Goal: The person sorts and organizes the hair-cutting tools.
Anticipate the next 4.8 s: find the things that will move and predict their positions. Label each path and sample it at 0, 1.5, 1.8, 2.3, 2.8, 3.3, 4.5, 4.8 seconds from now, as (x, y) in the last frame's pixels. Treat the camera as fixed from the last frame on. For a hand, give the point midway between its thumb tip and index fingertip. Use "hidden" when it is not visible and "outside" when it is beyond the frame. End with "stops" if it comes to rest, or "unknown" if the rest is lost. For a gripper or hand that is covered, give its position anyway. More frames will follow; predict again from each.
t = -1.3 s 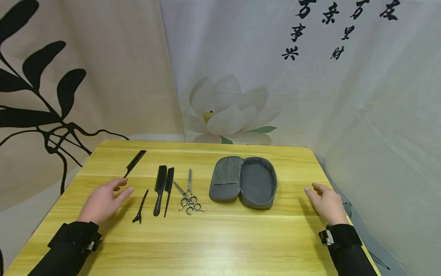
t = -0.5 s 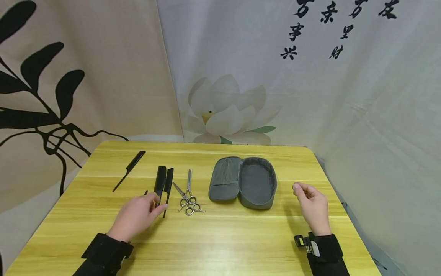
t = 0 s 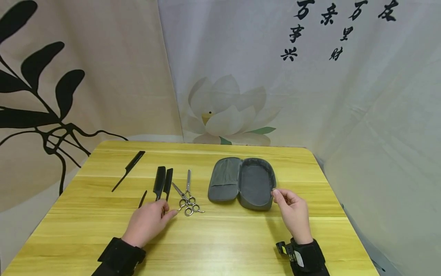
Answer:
black tail comb: (167, 189) (168, 189) (169, 189) (167, 187) (168, 184) (177, 176) (236, 184) (243, 190)
left hand: (169, 212) (159, 217) (157, 218) (157, 216) (159, 211) (170, 204) (222, 219) (231, 224)
right hand: (270, 191) (259, 198) (259, 198) (258, 199) (258, 199) (258, 199) (236, 210) (231, 214)

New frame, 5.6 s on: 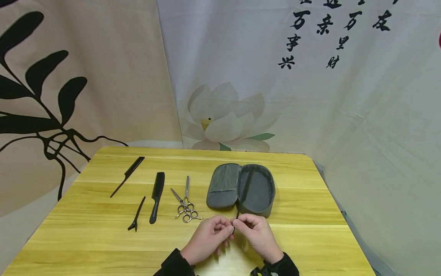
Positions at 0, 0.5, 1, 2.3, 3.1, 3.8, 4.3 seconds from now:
black tail comb: (244, 195) (248, 194) (242, 191) (245, 186) (268, 185) (265, 184) (256, 197)
left hand: (230, 229) (214, 213) (209, 203) (215, 205) (214, 208) stops
right hand: (231, 223) (234, 219) (235, 217) (238, 215) (262, 203) (264, 203) (261, 206)

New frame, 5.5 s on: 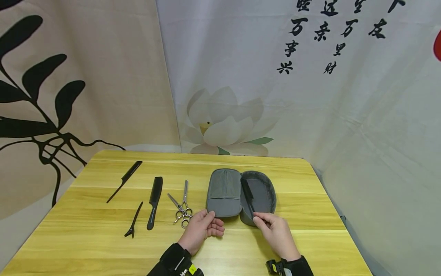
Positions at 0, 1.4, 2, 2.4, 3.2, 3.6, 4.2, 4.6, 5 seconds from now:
left hand: (214, 215) (214, 215) (214, 215) (214, 215) (214, 215) (215, 215) (218, 224) (198, 208) (165, 205)

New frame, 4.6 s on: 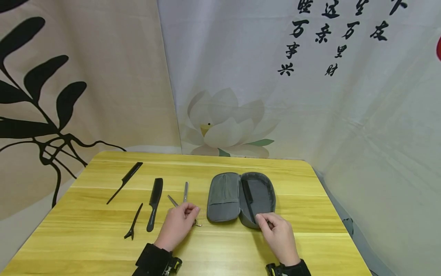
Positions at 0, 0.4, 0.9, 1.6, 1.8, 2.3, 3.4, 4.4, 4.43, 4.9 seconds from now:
wide black handled comb: (154, 204) (154, 204) (154, 202) (157, 205) (159, 206) (163, 205) (206, 213) (210, 223) (210, 223) (214, 217)
left hand: (197, 210) (165, 206) (157, 216) (156, 218) (156, 220) (157, 221) (219, 227) (228, 235) (228, 234) (220, 227)
right hand: (254, 217) (255, 216) (254, 216) (252, 217) (252, 218) (253, 218) (244, 225) (230, 241) stops

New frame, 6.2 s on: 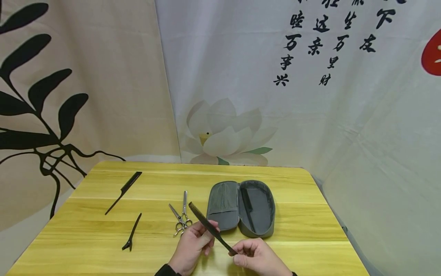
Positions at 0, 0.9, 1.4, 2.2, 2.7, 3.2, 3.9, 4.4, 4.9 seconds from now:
wide black handled comb: (212, 229) (232, 219) (240, 212) (250, 203) (257, 198) (258, 202) (262, 209) (263, 208) (261, 206)
left hand: (215, 227) (206, 219) (200, 215) (215, 229) stops
right hand: (231, 254) (239, 243) (243, 235) (253, 222) (258, 221) (263, 218) (266, 219) stops

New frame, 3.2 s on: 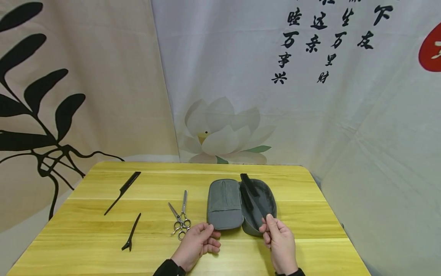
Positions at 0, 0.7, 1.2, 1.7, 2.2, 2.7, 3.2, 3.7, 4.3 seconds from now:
right hand: (262, 216) (266, 217) (266, 216) (266, 218) (270, 221) (271, 219) (266, 220) (265, 221) (259, 226)

